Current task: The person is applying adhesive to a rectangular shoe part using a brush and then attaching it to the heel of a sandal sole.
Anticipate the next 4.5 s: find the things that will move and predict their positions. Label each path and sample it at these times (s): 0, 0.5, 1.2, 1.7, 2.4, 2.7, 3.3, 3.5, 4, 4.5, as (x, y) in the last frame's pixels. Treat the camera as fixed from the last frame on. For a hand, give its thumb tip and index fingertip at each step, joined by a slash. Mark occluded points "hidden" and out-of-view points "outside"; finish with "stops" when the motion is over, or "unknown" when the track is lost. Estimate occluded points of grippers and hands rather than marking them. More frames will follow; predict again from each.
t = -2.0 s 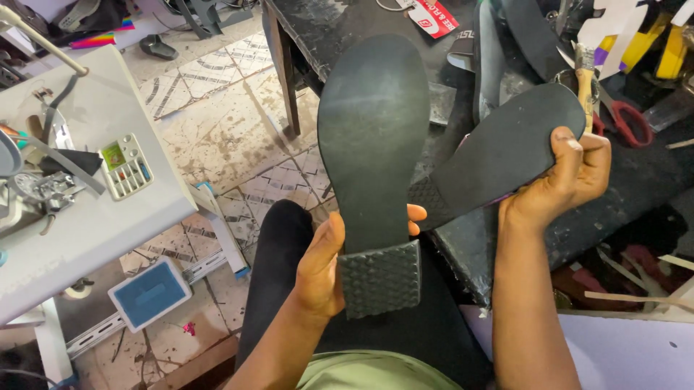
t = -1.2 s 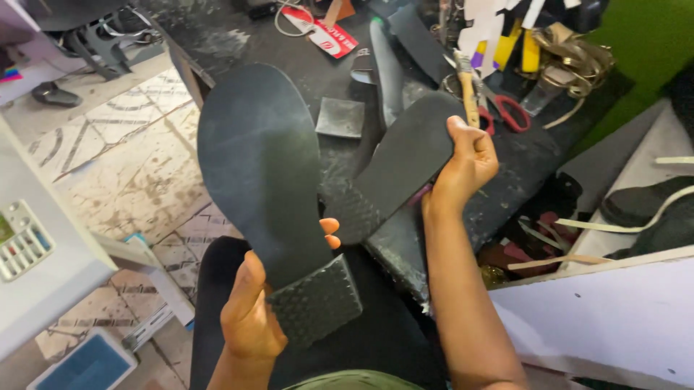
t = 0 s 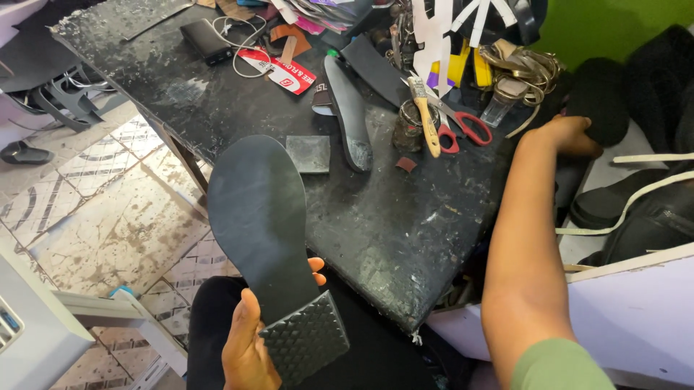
black sole with textured heel: (271, 258) (272, 260) (272, 263) (271, 265) (272, 271) (255, 270) (268, 277) (295, 280) (317, 279) (277, 277)
purple slide sandal with black sole: (596, 106) (591, 107) (583, 106) (589, 104) (628, 78) (599, 48) (392, 223) (388, 230) (383, 235) (343, 221)
left hand: (241, 291)/(293, 260) (242, 290)/(297, 261) (242, 293)/(298, 265) (242, 293)/(297, 265) (240, 296)/(295, 270) (226, 294)/(281, 268) (236, 299)/(292, 271) (261, 295)/(315, 277) (283, 291)/(336, 282) (249, 295)/(295, 270)
right hand: (589, 122)/(596, 141) (583, 115)/(576, 126) (590, 123)/(570, 132) (606, 129)/(592, 126) (631, 114)/(620, 109) (639, 109)/(650, 87) (398, 156)/(375, 154) (382, 163)/(367, 158) (411, 151)/(371, 159) (393, 152)/(342, 161)

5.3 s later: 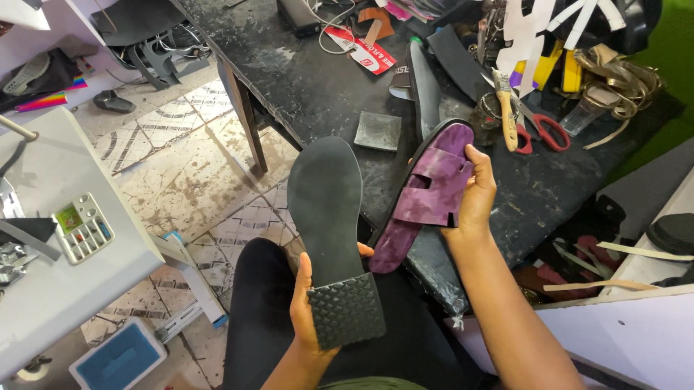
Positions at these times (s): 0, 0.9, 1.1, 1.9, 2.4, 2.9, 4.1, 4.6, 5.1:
black sole with textured heel: (331, 242) (330, 237) (330, 238) (320, 235) (317, 231) (320, 224) (316, 221) stops
purple slide sandal with black sole: (425, 195) (423, 196) (419, 198) (410, 195) (406, 192) (412, 187) (420, 180) stops
left hand: (302, 252)/(358, 248) (298, 247)/(360, 248) (300, 248)/(360, 248) (291, 246)/(342, 237) (286, 244)/(336, 232) (290, 237)/(339, 222) (285, 237)/(330, 216) (277, 238)/(324, 219) (283, 238)/(329, 221)
right hand: (471, 147)/(452, 141) (469, 140)/(441, 137) (470, 139)/(434, 139) (476, 139)/(431, 137) (486, 137)/(419, 132) (488, 137)/(411, 130) (474, 143)/(425, 128) (476, 153)/(424, 135) (475, 155)/(425, 140)

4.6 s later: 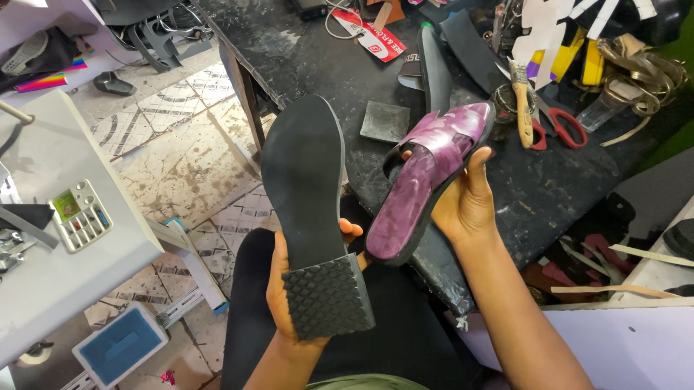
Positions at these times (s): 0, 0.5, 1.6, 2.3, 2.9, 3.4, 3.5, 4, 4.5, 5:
black sole with textured heel: (311, 218) (315, 221) (317, 221) (317, 220) (318, 222) (326, 228) stops
purple slide sandal with black sole: (430, 179) (430, 180) (431, 180) (431, 176) (431, 173) (458, 169) (461, 168) (467, 170) stops
left hand: (277, 234)/(327, 216) (283, 235)/(332, 219) (283, 233)/(337, 219) (283, 235)/(334, 220) (285, 233)/(339, 221) (293, 235)/(341, 225) (292, 236)/(340, 226) stops
right hand: (490, 151)/(434, 129) (489, 153)/(434, 135) (489, 150)/(436, 131) (494, 138)/(443, 116) (487, 153)/(455, 125) (517, 147)/(444, 114) (521, 147)/(448, 112) (529, 156)/(447, 118) (532, 164)/(453, 122) (531, 171)/(451, 121)

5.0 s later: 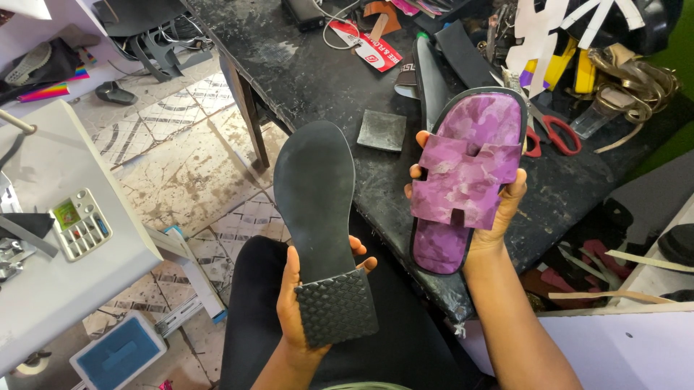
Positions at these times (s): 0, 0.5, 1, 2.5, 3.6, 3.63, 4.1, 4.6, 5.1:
purple slide sandal with black sole: (466, 180) (465, 178) (463, 175) (428, 181) (449, 146) (448, 144) (464, 59) (502, 65) (500, 66)
right hand: (526, 177)/(448, 128) (525, 181)/(445, 131) (524, 169)/(449, 125) (479, 146)/(435, 144) (451, 169)/(438, 137) (444, 175)/(438, 136) (427, 141)/(440, 106) (449, 133)/(462, 103) (451, 133)/(467, 105)

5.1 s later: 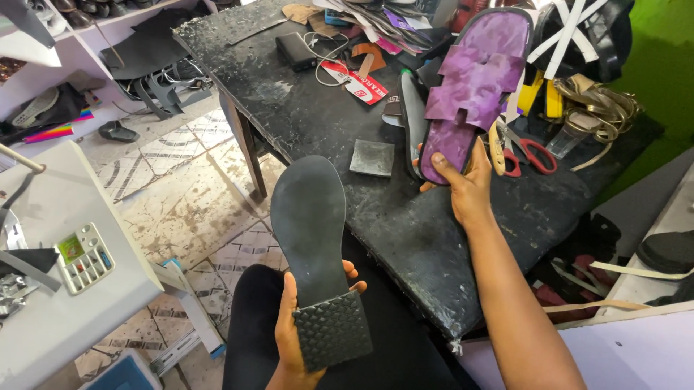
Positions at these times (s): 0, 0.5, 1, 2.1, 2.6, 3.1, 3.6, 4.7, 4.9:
purple slide sandal with black sole: (475, 95) (472, 95) (486, 97) (445, 99) (442, 98) (446, 99) (471, 92) (474, 106) (464, 118)
right hand: (436, 156)/(449, 130) (476, 138)/(449, 123) (490, 139)/(449, 120) (436, 159)/(482, 135) (432, 160)/(476, 137) (486, 146)/(438, 143) (496, 144)/(450, 126) (493, 143)/(457, 128) (458, 164)/(442, 133)

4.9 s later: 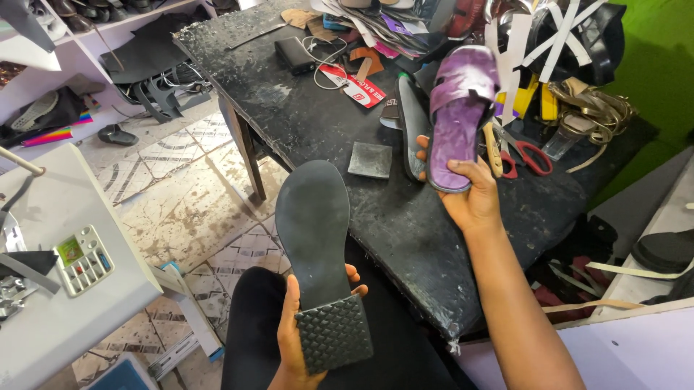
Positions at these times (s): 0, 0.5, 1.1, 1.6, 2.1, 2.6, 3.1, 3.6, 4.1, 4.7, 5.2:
black sole with textured heel: (320, 266) (320, 267) (317, 267) (326, 269) (319, 269) (320, 263) (316, 256) (312, 255) (316, 258) stops
purple slide sandal with black sole: (461, 117) (462, 102) (473, 100) (581, 86) (596, 93) (667, 118) (655, 134) (652, 145) (662, 139) (650, 135) (642, 141)
left hand: (289, 276)/(337, 265) (288, 278)/(336, 265) (286, 278)/(335, 264) (294, 278)/(345, 267) (287, 277)/(339, 265) (287, 275)/(334, 261) (282, 269)/(330, 257) (279, 268)/(326, 254) (283, 270)/(331, 258) stops
right hand: (455, 162)/(439, 132) (438, 163)/(435, 138) (449, 160)/(441, 129) (550, 119)/(542, 99) (600, 125)/(572, 122) (669, 127)/(644, 133) (668, 143)/(638, 156) (647, 149)/(673, 165) (637, 150)/(683, 153) (642, 160)/(665, 153) (610, 153)/(635, 153)

